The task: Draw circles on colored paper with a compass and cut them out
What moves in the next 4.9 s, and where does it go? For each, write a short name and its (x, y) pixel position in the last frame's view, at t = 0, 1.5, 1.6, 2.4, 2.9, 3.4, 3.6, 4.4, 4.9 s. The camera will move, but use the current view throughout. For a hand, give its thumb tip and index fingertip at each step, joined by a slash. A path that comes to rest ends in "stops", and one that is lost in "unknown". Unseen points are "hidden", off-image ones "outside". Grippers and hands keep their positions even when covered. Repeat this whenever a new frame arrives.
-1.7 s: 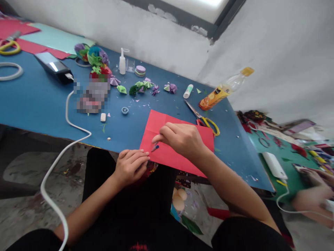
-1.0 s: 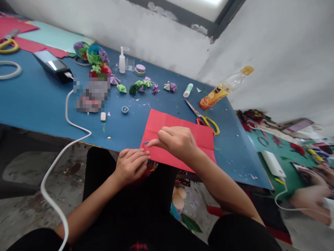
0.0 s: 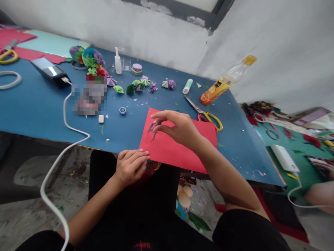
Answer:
blue and metal drawing compass: (154, 128) (157, 135) (157, 135) (159, 136) (161, 136) (155, 135) (154, 135) (172, 130) (176, 139)
left hand: (145, 159)/(149, 158) (158, 129)/(155, 132) (158, 129)/(154, 136) (157, 131)/(156, 134) (159, 133)/(154, 140) (154, 129)/(152, 139) (152, 129)/(151, 138) (148, 143)/(146, 135) (148, 149)/(147, 135)
right hand: (153, 127)/(150, 119) (160, 132)/(162, 132) (160, 132)/(162, 133) (162, 135)/(164, 136) (165, 133)/(166, 134) (157, 129)/(160, 132) (155, 128)/(158, 131) (177, 125)/(178, 123) (182, 135)/(183, 132)

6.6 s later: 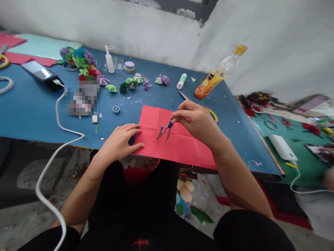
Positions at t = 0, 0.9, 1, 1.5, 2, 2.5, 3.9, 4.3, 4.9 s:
blue and metal drawing compass: (166, 130) (174, 141) (171, 139) (196, 105) (192, 111) (191, 112) (191, 113) (191, 114) (192, 110)
right hand: (172, 116)/(169, 120) (174, 129)/(183, 136) (172, 127)/(182, 136) (203, 98)/(200, 102) (195, 101)/(192, 104) (194, 102)/(191, 105) (201, 103)/(194, 105) (199, 105)/(194, 106) (201, 100)/(196, 104)

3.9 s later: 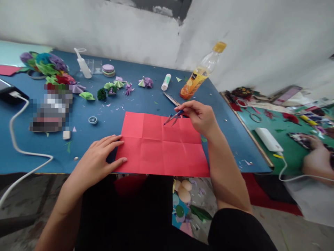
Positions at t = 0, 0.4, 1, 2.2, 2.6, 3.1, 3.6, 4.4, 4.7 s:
blue and metal drawing compass: (175, 117) (175, 119) (176, 114) (179, 139) (181, 150) (185, 150) (185, 150) (183, 145) (173, 153)
right hand: (183, 106)/(177, 109) (181, 108)/(177, 109) (183, 103)/(180, 106) (190, 130)/(191, 133) (188, 143)/(196, 148) (187, 141)/(199, 148) (187, 142)/(200, 149) (184, 134)/(187, 140) (187, 149)/(179, 155)

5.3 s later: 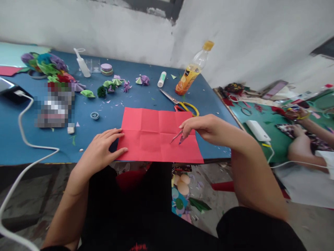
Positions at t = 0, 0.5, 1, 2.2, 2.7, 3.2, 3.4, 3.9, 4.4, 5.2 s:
blue and metal drawing compass: (180, 136) (177, 138) (178, 147) (189, 113) (189, 113) (191, 112) (190, 112) (179, 110) (186, 112) (161, 110)
creased red paper sheet: (159, 132) (159, 132) (159, 132) (159, 132) (159, 132) (160, 132) (160, 132) (160, 132) (161, 133) (129, 133)
right hand: (198, 128)/(186, 139) (195, 135)/(180, 137) (185, 149)/(176, 148) (194, 105)/(198, 103) (194, 104)/(198, 103) (196, 103)/(201, 102) (197, 101)/(201, 100) (186, 100)/(191, 99) (191, 103)/(198, 101) (166, 101)/(170, 100)

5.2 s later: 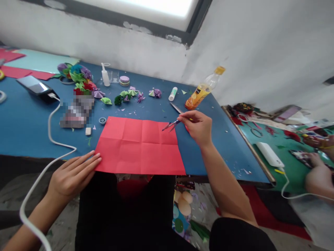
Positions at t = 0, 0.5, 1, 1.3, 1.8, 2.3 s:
right hand: (178, 116)/(181, 116) (172, 114)/(174, 113) (173, 113)/(175, 113) (172, 114)/(174, 114) (171, 116)/(167, 114) (178, 117)/(178, 120)

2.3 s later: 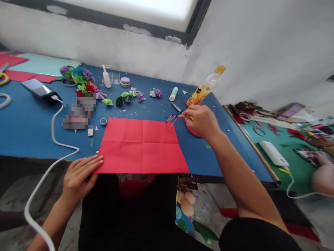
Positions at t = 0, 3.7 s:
right hand: (178, 117)/(179, 120) (188, 113)/(187, 114)

